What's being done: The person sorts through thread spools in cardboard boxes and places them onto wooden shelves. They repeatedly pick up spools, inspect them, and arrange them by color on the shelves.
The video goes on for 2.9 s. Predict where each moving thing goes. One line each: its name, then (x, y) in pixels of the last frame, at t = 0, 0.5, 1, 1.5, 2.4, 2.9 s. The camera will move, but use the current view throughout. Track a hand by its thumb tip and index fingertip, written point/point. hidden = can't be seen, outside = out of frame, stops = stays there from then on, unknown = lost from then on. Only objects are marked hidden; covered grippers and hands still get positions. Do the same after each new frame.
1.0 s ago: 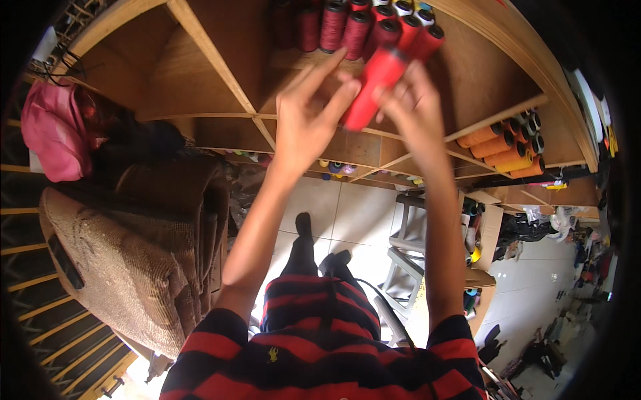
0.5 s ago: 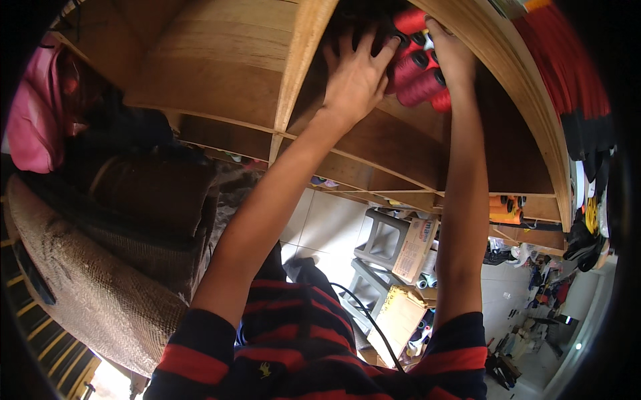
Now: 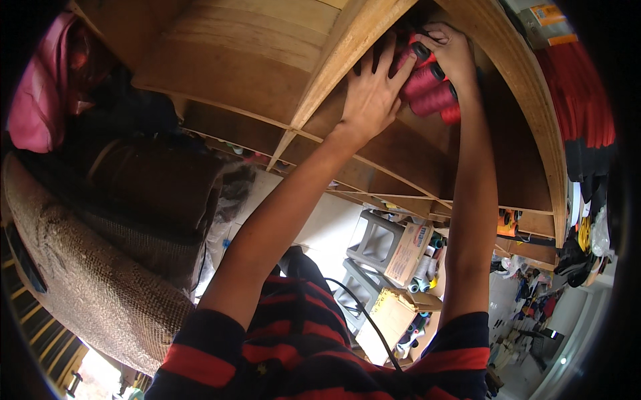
red thread spool: (420, 48) (451, 75) hidden hidden hidden hidden
left hand: (395, 99)/(412, 59) (408, 119)/(404, 109) (390, 200)/(371, 219) (423, 271)/(404, 275) (415, 255)/(421, 247) (411, 244)/(418, 226)
right hand: (418, 35)/(426, 25) (469, 75)/(470, 68) (417, 284)/(425, 276) (395, 355)/(389, 349) (420, 272)/(427, 271) (433, 292)/(431, 298)

